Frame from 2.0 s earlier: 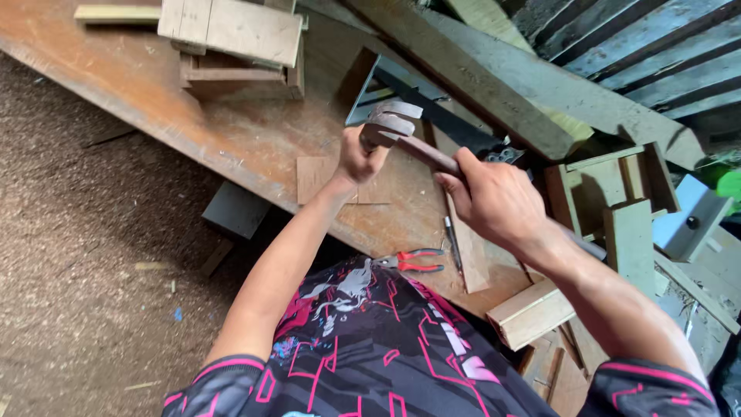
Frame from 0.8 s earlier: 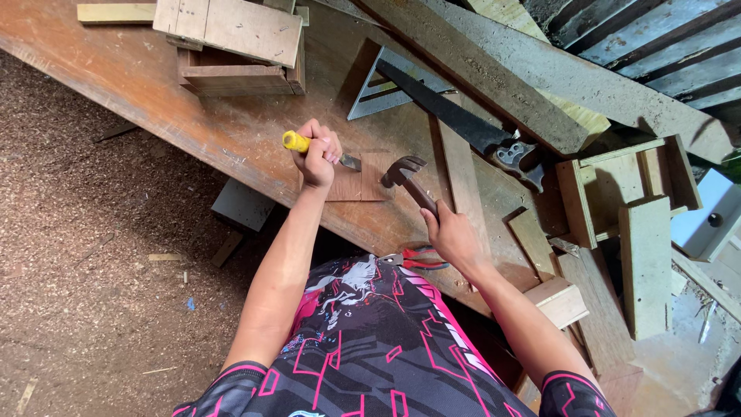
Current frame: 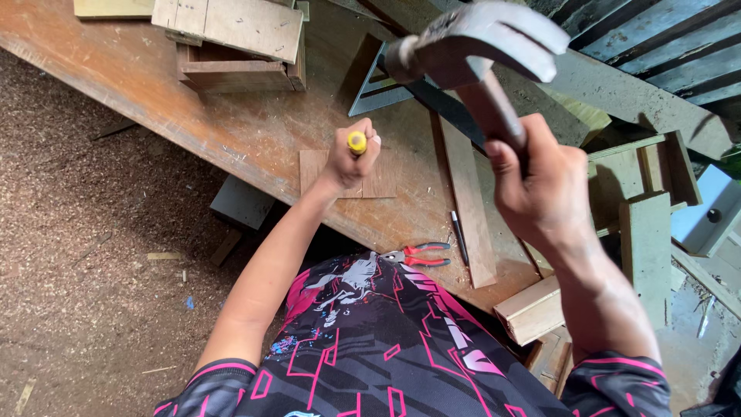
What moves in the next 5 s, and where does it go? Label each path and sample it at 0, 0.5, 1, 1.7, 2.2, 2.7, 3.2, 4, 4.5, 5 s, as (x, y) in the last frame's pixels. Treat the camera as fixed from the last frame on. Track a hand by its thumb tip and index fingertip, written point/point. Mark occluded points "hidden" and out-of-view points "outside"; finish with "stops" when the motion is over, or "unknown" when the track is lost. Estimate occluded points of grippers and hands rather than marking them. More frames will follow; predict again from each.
claw hammer with dark handle: (500, 122) (507, 131) (456, 160) (427, 215) (437, 189) (441, 184) stops
yellow-handled chisel: (357, 145) (369, 141) (363, 137) (303, 161) (331, 178) (385, 216) (390, 217) (378, 189) (380, 196) (448, 184)
small thin reddish plywood piece: (347, 175) (347, 175) (347, 175) (347, 175) (347, 175) (347, 175) (347, 170) (343, 181) (351, 178) (360, 188)
left hand: (377, 137)/(364, 147) (388, 136)/(374, 144) (381, 135)/(368, 140) (273, 152)/(295, 156) (328, 193)/(324, 173) (370, 253)/(361, 199) (340, 198)/(333, 165) (338, 202)/(329, 177) (332, 177)/(333, 172) (346, 217)/(344, 180)
right hand: (493, 143)/(510, 145) (503, 154)/(518, 152) (456, 180)/(471, 188) (425, 224)/(433, 231) (431, 188)/(448, 175) (382, 219)/(388, 199) (385, 220)/(391, 208) (367, 196)/(373, 184) (371, 199)/(378, 186) (447, 170)/(446, 169)

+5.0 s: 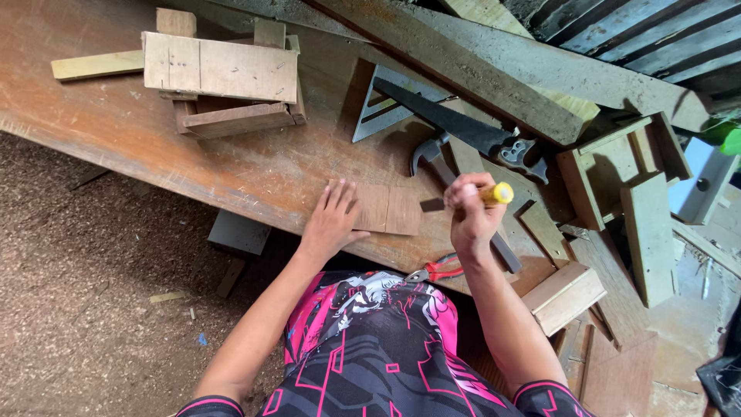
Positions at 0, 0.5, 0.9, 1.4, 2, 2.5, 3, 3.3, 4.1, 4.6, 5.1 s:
yellow-handled chisel: (469, 198) (452, 178) (435, 167) (415, 162) (404, 159) (411, 155) (400, 160) (395, 163) (407, 150) (401, 153) (398, 148)
small thin reddish plywood piece: (373, 208) (369, 207) (369, 188) (366, 190) (362, 186) (367, 180) (367, 185) (364, 186) (366, 186) (362, 179) (362, 180)
left hand: (363, 238)/(355, 203) (364, 227)/(349, 183) (367, 205)/(352, 191) (364, 206)/(351, 191) (365, 202)/(346, 186) (367, 200)/(349, 187) (366, 200)/(349, 186) (363, 194)/(349, 183) (369, 204)/(347, 194) stops
right hand: (466, 185)/(464, 184) (484, 141)/(458, 150) (478, 158)/(446, 149) (425, 158)/(408, 152) (409, 150)/(392, 154) (410, 159)/(394, 154) (393, 158)/(384, 163) (387, 154)/(380, 161) (410, 150)/(393, 150) (401, 161)/(387, 162) (394, 156)/(385, 163)

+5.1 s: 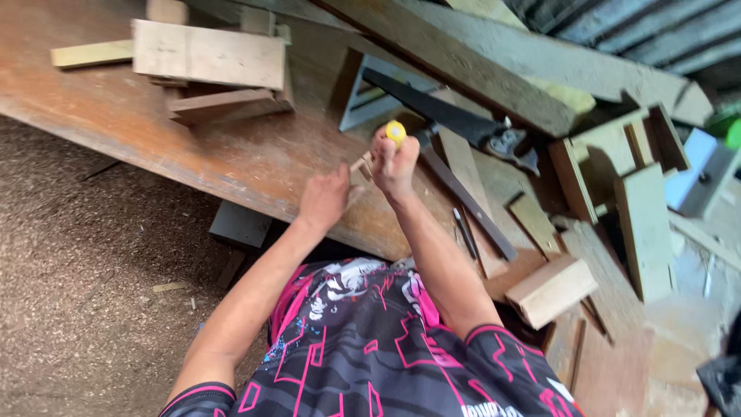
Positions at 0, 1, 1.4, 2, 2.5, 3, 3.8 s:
yellow-handled chisel: (391, 141) (393, 149) (402, 172) (417, 188) (398, 203) (398, 200) (396, 207)
small thin reddish plywood piece: (358, 174) (358, 179) (351, 182) (347, 188) (361, 216) (366, 216) (366, 206)
left hand: (364, 194)/(345, 183) (360, 196)/(343, 188) (350, 187)/(327, 168) (342, 218)/(325, 180) (343, 215)/(340, 216) (346, 219)/(345, 218) (349, 219)/(346, 220)
right hand: (386, 148)/(379, 156) (389, 159)/(377, 161) (413, 156)/(395, 160) (450, 168)/(430, 176) (427, 207)/(414, 209) (418, 198)/(410, 203) (422, 211)/(410, 217)

